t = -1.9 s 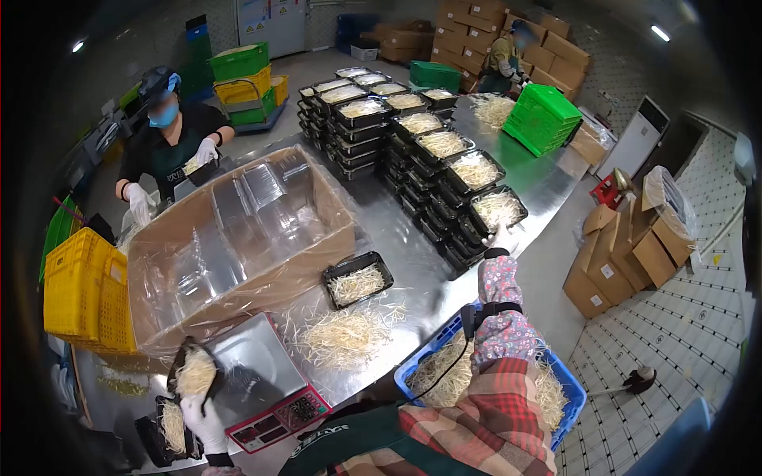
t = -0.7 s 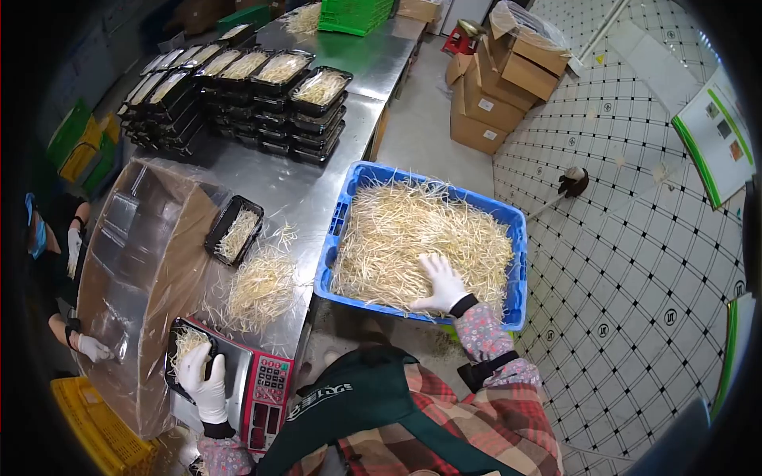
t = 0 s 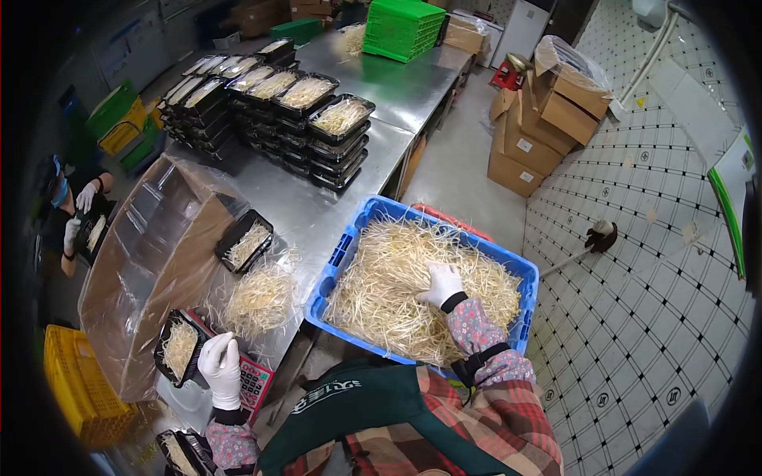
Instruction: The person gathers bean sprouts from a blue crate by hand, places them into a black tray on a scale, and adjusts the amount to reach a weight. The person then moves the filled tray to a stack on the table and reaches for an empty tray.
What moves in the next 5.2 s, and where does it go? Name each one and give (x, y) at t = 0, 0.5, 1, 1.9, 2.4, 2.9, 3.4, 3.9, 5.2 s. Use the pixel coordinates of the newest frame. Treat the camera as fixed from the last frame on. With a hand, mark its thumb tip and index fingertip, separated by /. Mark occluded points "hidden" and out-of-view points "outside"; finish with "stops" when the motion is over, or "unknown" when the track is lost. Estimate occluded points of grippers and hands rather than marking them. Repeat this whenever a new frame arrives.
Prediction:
handful of bean sprouts: (423, 264) (398, 267) (375, 262) (158, 353) (166, 353) (173, 343) (171, 349) (175, 340) (178, 342)
left hand: (232, 344)/(228, 337) (253, 355)/(250, 351) (197, 388)/(186, 383) (156, 363)/(144, 355) (166, 359)/(153, 344) (172, 361)/(163, 349) (148, 374)/(135, 374) (183, 350)/(165, 340) (167, 346)/(166, 346)
right hand: (418, 299)/(430, 261) (419, 292)/(421, 259) (399, 270)/(393, 245) (172, 358)/(163, 354) (192, 345)/(166, 325) (191, 299)/(188, 292) (212, 314)/(182, 276) (188, 321)/(191, 320) (183, 393)/(179, 388)

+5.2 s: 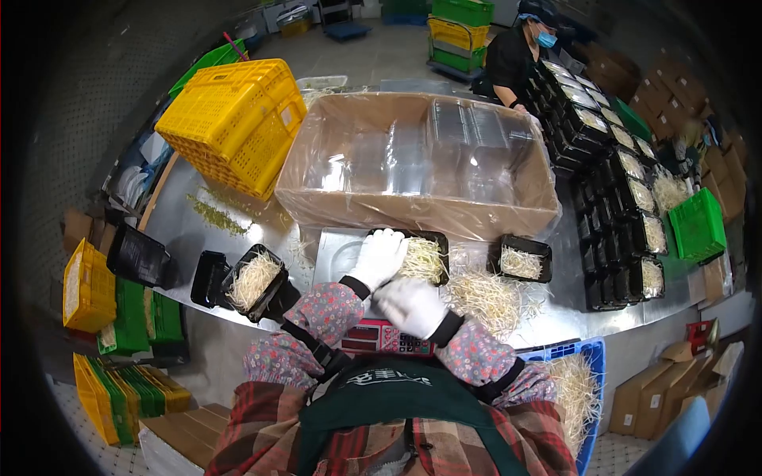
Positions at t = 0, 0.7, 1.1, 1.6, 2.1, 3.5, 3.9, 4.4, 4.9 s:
black tray of bean sprouts: (411, 257) (411, 256) (408, 256) (397, 264) (393, 275) (392, 269) (391, 271) (388, 271) (385, 267)
clear plastic lid: hidden hidden hidden hidden (405, 168) (391, 265) stops
handful of bean sprouts: (418, 258) (411, 256) (418, 257) (398, 264) (393, 275) (392, 269) (391, 271) (388, 271) (379, 271)
left hand: (403, 246)/(399, 242) (388, 266)/(376, 231) (420, 269)/(416, 239) (393, 276)/(391, 239) (312, 275)/(306, 265) (359, 243)/(358, 231) (359, 251)/(360, 251) (350, 288)/(349, 291) (374, 281)/(394, 291)
right hand: (383, 303)/(384, 293) (452, 279)/(469, 250) (480, 258)/(485, 256) (393, 272)/(409, 234) (414, 176)/(422, 147) (426, 248)/(430, 242) (427, 248)/(430, 251) (423, 288)/(431, 288) (357, 254)/(369, 227)

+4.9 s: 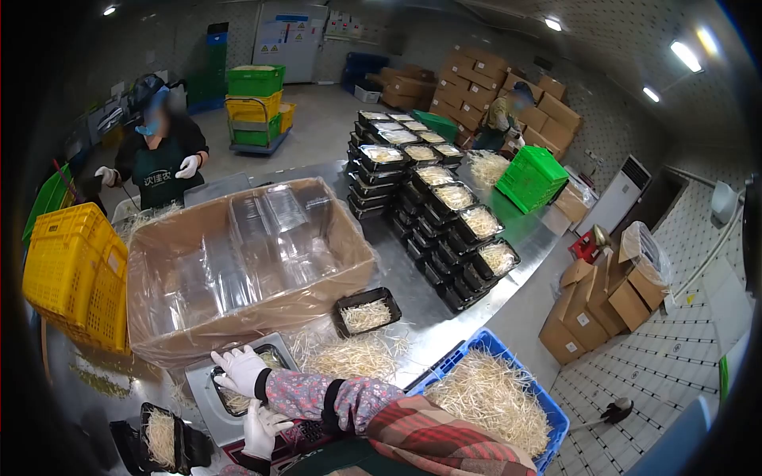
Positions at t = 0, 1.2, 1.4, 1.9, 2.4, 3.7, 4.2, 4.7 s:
black tray of bean sprouts: (250, 381) (509, 248) stops
clear plastic lid: (250, 378) (510, 246) stops
handful of bean sprouts: (248, 387) (510, 247) stops
handful of bean sprouts: hidden hidden hidden hidden (528, 410) (541, 423) (503, 423) (499, 427)
left hand: (248, 398)/(269, 398) (319, 357)/(325, 359) (335, 355)/(338, 355) (421, 395)/(423, 389) (509, 424)/(518, 397) (529, 429)/(532, 414) (484, 415)/(503, 415) (491, 427)/(499, 419)
right hand: (220, 383)/(217, 354) (529, 256)/(523, 262) (523, 308)/(523, 306) (449, 432)/(467, 410) (532, 409)/(541, 404) (539, 432)/(549, 417) (494, 448)/(509, 425) (502, 434)/(508, 420)

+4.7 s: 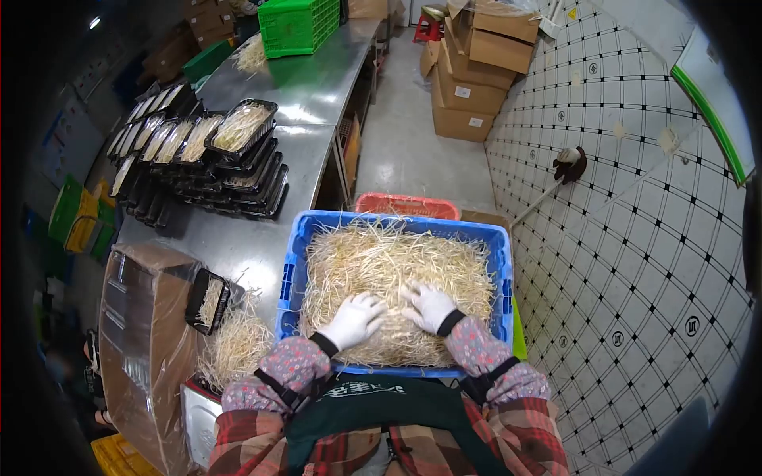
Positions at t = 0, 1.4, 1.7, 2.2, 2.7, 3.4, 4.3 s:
handful of bean sprouts: (393, 309) (386, 322) (393, 313) (366, 303) (393, 302) (357, 299) (361, 299)
left hand: (379, 320)/(383, 303) (368, 348)/(373, 297) (372, 331)/(363, 313) (372, 367)/(384, 325) (375, 320)/(367, 295) (346, 326)/(334, 296) (207, 322)/(205, 327)
right hand: (406, 313)/(404, 290) (411, 330)/(402, 287) (417, 313)/(412, 292) (388, 318)/(384, 272) (416, 312)/(413, 289) (373, 324)/(384, 260) (381, 304)/(379, 262)

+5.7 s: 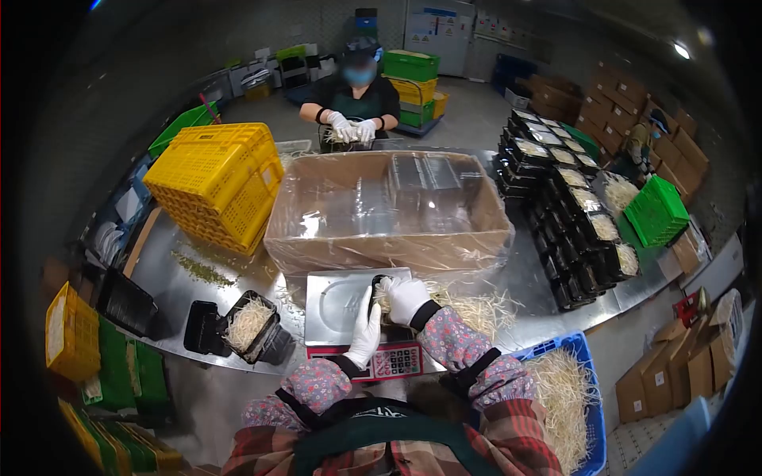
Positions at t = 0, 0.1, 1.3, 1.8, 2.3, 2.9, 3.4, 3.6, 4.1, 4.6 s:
black tray of bean sprouts: (399, 303) (381, 302) (370, 291) (361, 295) (367, 295) (370, 292) (369, 294) (348, 300) (345, 297) (363, 289)
handful of bean sprouts: (399, 297) (384, 298) (373, 291) (378, 292) (376, 299) (379, 291) (380, 296) (362, 301) (357, 296) (369, 285)
left hand: (379, 308)/(370, 290) (362, 305)/(350, 287) (353, 288)/(346, 270) (374, 297)/(372, 278) (373, 289)/(372, 279) (371, 288)/(368, 272) (374, 298)/(374, 280) (354, 303)/(354, 286) (351, 301)/(349, 281) (371, 292)/(367, 275)
right hand: (393, 304)/(391, 289) (370, 305)/(368, 292) (460, 282)/(462, 277) (380, 293)/(386, 260) (390, 298)/(382, 284) (445, 284)/(446, 275) (398, 294)/(403, 293) (423, 279)/(432, 279) (393, 283)/(394, 262) (356, 295)/(371, 267)

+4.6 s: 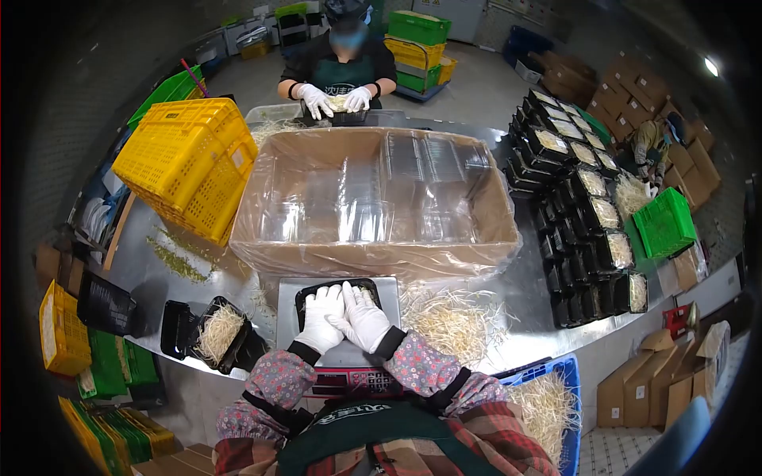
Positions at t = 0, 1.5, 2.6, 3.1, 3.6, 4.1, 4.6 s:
black tray of bean sprouts: (338, 309) (325, 323) (339, 319) (335, 316) (363, 332) (539, 224) (519, 216)
clear plastic lid: hidden (323, 320) (340, 316) (337, 313) (364, 330) (540, 222) (520, 215)
handful of bean sprouts: (345, 305) (325, 323) (339, 319) (327, 321) (363, 334) (539, 223) (520, 216)
left hand: (348, 313)/(344, 291) (296, 320)/(296, 305) (307, 344)/(304, 342) (314, 331)/(333, 349) (336, 338)/(345, 354) (408, 337)/(413, 348) (381, 343)/(388, 345)
right hand: (330, 319)/(348, 283) (355, 317)/(347, 307) (375, 326)/(385, 323) (323, 307)/(332, 282) (373, 316)/(371, 310) (543, 238)/(543, 241) (522, 223)/(528, 232)

